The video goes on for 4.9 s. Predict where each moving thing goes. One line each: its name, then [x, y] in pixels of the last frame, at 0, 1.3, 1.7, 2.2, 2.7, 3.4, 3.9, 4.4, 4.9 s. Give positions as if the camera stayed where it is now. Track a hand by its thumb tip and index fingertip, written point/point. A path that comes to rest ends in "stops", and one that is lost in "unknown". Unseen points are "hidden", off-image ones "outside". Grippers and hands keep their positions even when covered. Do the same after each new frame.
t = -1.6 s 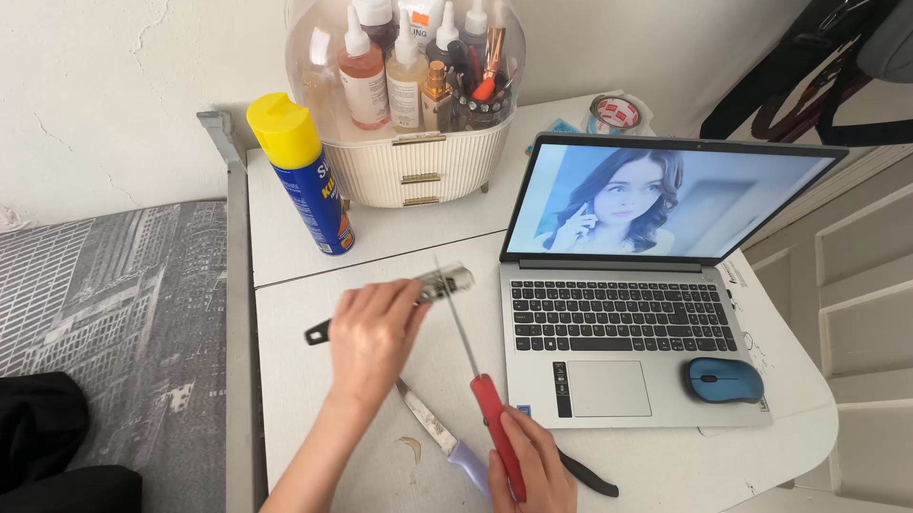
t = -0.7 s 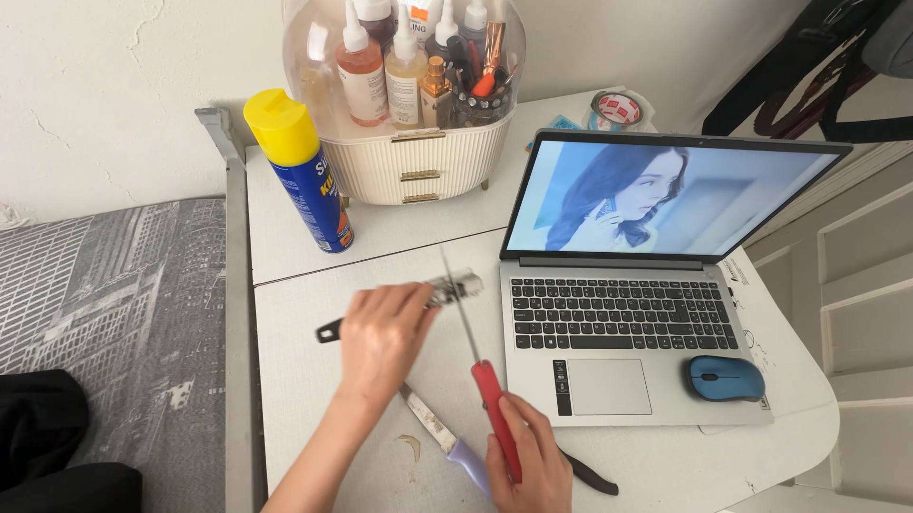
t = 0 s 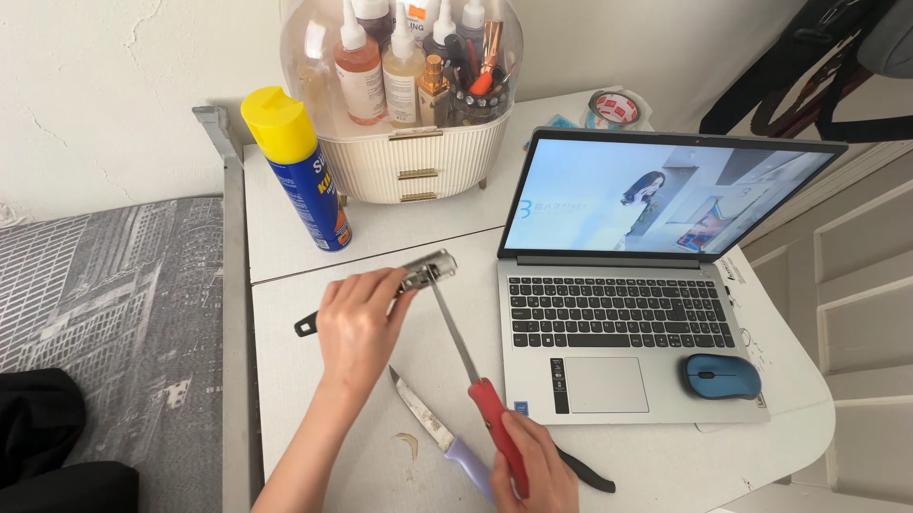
metal knife sharpener with black handle: [399, 282] [420, 289] [449, 297] [473, 321] [470, 329] [417, 278] [405, 271] [454, 315] [468, 350]
red-handled knife: [478, 383] [532, 383] [521, 372] [525, 361] [520, 358] [506, 403] [507, 407] [514, 370] [519, 371]
left hand: [412, 289]/[400, 273] [417, 289]/[421, 265] [459, 319]/[443, 291] [468, 335]/[474, 299] [468, 351]/[474, 306] [419, 294]/[404, 267] [410, 285]/[393, 263] [450, 329]/[442, 303] [462, 370]/[460, 339]
right hand: [505, 452]/[510, 414] [538, 445]/[536, 402] [534, 439]/[529, 389] [544, 429]/[531, 380] [543, 423]/[526, 379] [539, 468]/[521, 415] [539, 478]/[516, 420] [539, 441]/[520, 390] [541, 434]/[525, 386]

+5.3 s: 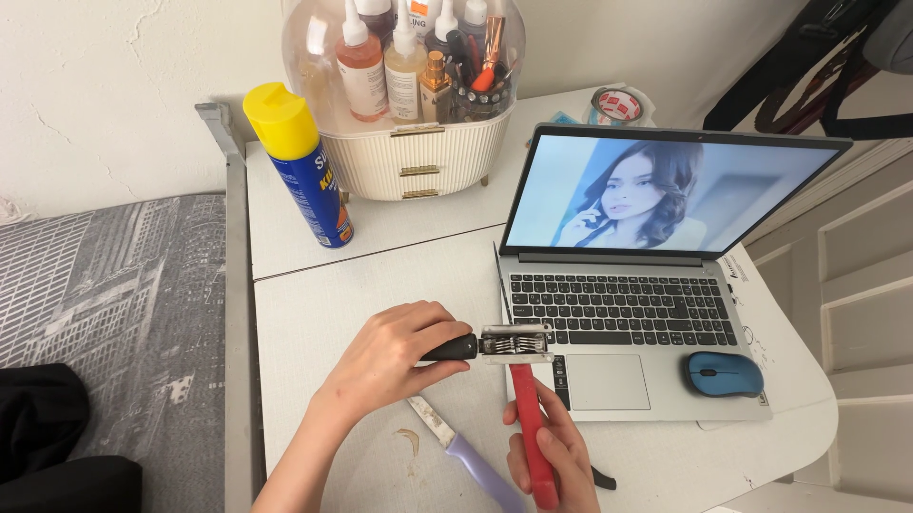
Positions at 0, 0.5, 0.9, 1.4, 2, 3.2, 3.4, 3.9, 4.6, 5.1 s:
metal knife sharpener with black handle: [469, 345] [448, 303] [421, 278] [420, 281] [459, 333] [460, 338] [456, 335] [438, 309] [454, 327] [443, 310]
red-handled knife: [519, 368] [510, 370] [503, 391] [546, 387] [517, 360] [514, 360] [513, 358] [520, 364] [516, 354] [527, 369]
left hand: [463, 367]/[461, 336] [445, 320]/[439, 294] [420, 294]/[412, 263] [416, 283]/[415, 283] [464, 336]/[452, 354] [465, 352]/[450, 359] [461, 347]/[445, 358] [442, 319]/[430, 342] [458, 342]/[445, 353] [449, 322]/[439, 336]
right hand: [541, 425]/[526, 381] [535, 438]/[520, 387] [529, 458]/[519, 407] [534, 471]/[545, 408] [527, 419]/[537, 381] [529, 422]/[546, 391] [531, 420]/[550, 395] [542, 425]/[560, 404] [531, 415]/[550, 394] [544, 428]/[563, 405]

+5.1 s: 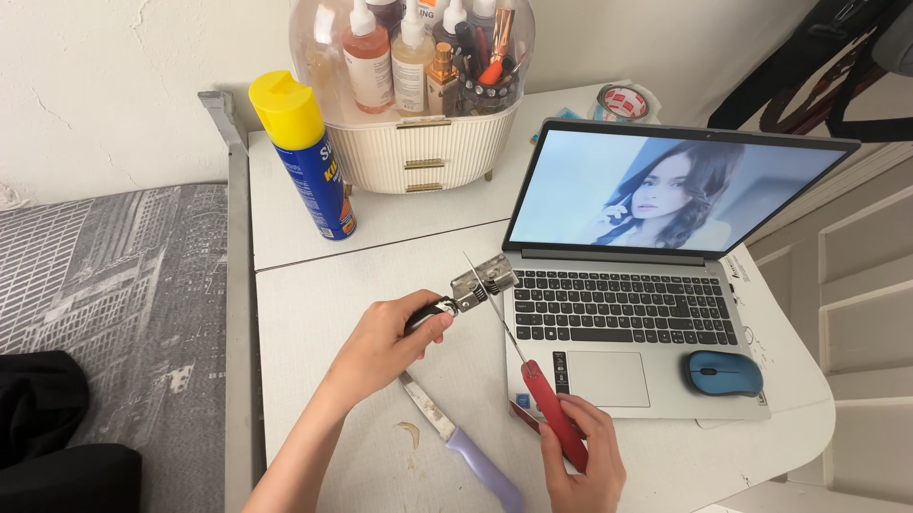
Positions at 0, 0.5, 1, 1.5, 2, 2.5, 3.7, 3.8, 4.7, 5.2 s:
metal knife sharpener with black handle: [445, 305] [442, 298] [453, 311] [450, 306] [456, 291] [491, 338] [471, 339] [470, 339] [420, 273] [386, 299]
red-handled knife: [528, 365] [528, 364] [528, 361] [527, 359] [547, 373] [540, 357] [526, 349] [525, 349] [484, 358] [463, 363]
left hand: [451, 316]/[441, 331] [442, 305]/[445, 319] [446, 314]/[449, 336] [443, 309]/[456, 324] [455, 310]/[455, 283] [485, 356]/[489, 324] [470, 342]/[467, 364] [468, 344]/[464, 365] [413, 269]/[433, 280] [381, 300]/[401, 302]
right hand: [544, 424]/[564, 402] [546, 422]/[564, 400] [544, 421]/[562, 397] [540, 417]/[558, 390] [577, 426]/[552, 387] [567, 406]/[533, 375] [535, 410]/[553, 373] [535, 407]/[553, 373] [502, 424]/[497, 388] [480, 434]/[469, 389]

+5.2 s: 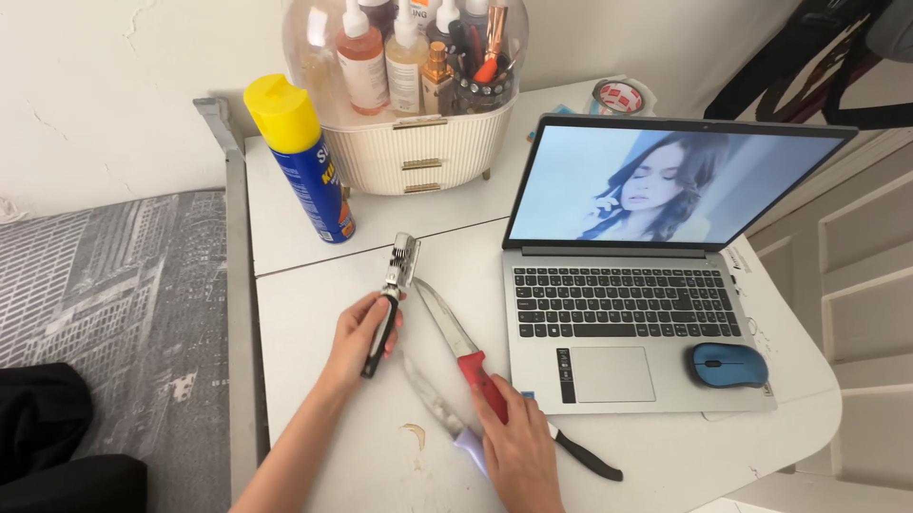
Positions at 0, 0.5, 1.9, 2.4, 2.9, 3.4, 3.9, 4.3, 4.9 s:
metal knife sharpener with black handle: [391, 298] [388, 315] [415, 307] [392, 348] [392, 304] [414, 312] [441, 323] [432, 308] [444, 336]
lavender-handled knife: [464, 436] [464, 436] [464, 436] [464, 436] [464, 436] [462, 413] [465, 439] [549, 436] [498, 330]
left hand: [386, 299]/[406, 300] [389, 318]/[405, 315] [413, 316]/[422, 306] [394, 348]/[396, 337] [392, 315]/[401, 311] [413, 319]/[428, 318] [441, 328]/[453, 329] [433, 317]/[443, 325] [442, 342]/[454, 347]
right hand: [488, 429]/[476, 385] [485, 432]/[492, 397] unknown

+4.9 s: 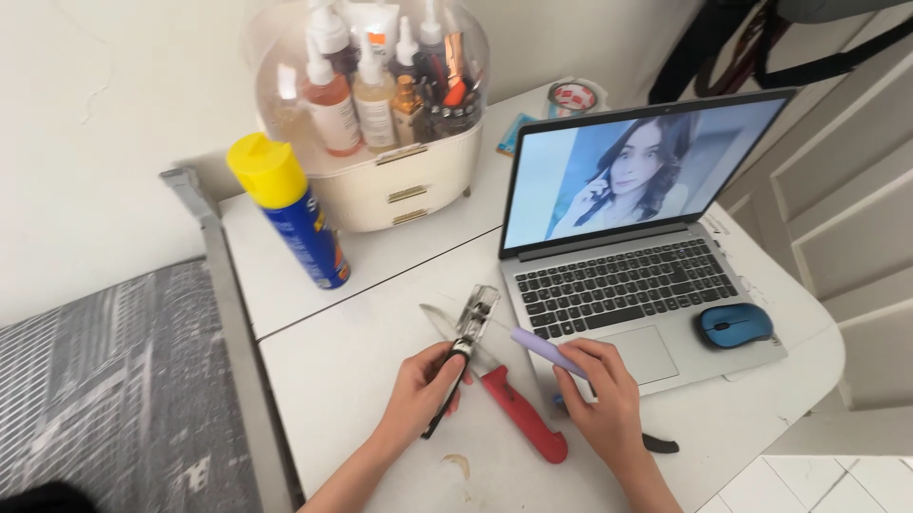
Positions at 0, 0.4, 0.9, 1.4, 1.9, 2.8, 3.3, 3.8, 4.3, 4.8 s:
metal knife sharpener with black handle: [461, 352] [472, 363] [472, 360] [473, 361] [430, 325] [462, 346] [475, 365] [486, 373] [406, 306] [445, 332]
lavender-handled knife: [515, 333] [513, 337] [525, 331] [517, 331] [595, 316] [535, 372] [540, 380] [539, 375] [552, 406] [536, 380]
left hand: [461, 358]/[472, 360] [471, 369]/[483, 372] [472, 364]/[482, 375] [473, 367]/[485, 372] [435, 343]/[438, 315] [461, 364]/[458, 331] [476, 382]/[472, 343] [485, 392]/[485, 350] [410, 325]/[406, 302] [444, 349]/[440, 319]
right hand: [559, 367]/[563, 347] [582, 374]/[599, 349] [602, 365]/[622, 336] [590, 364]/[599, 338] [648, 346]/[629, 343] [567, 384]/[524, 361] [574, 392]/[526, 361] [569, 392]/[530, 362] [591, 423]/[530, 391] [568, 391]/[524, 364]

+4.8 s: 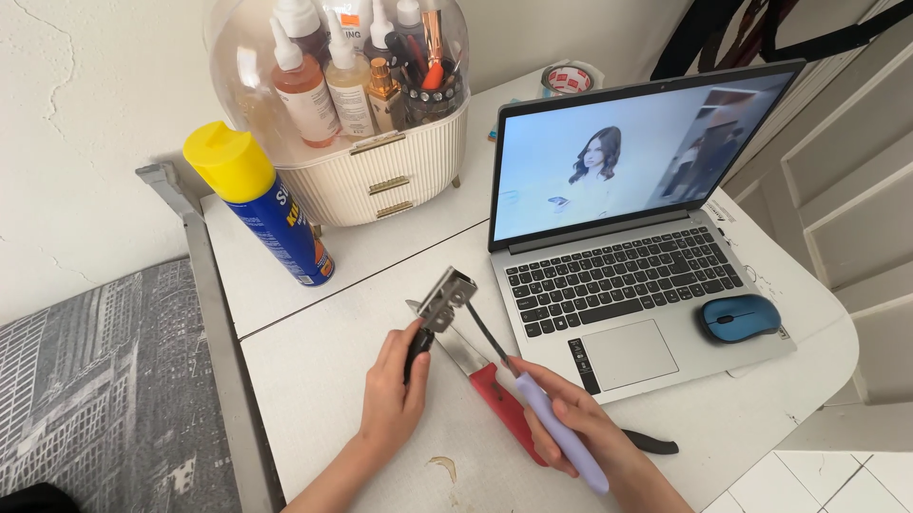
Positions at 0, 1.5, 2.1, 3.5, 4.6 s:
metal knife sharpener with black handle: [425, 333] [407, 328] [455, 375] [412, 328] [402, 323]
lavender-handled knife: [522, 380] [536, 363] [520, 385] [521, 364] [515, 401]
left hand: [424, 351]/[420, 321] [409, 345]/[411, 320] [457, 390]/[452, 355] [414, 340]/[409, 318] [412, 341]/[404, 317]
right hand: [551, 392]/[509, 364] [572, 383]/[520, 355] [552, 399]/[498, 383] [550, 376]/[501, 371] [550, 412]/[503, 416]

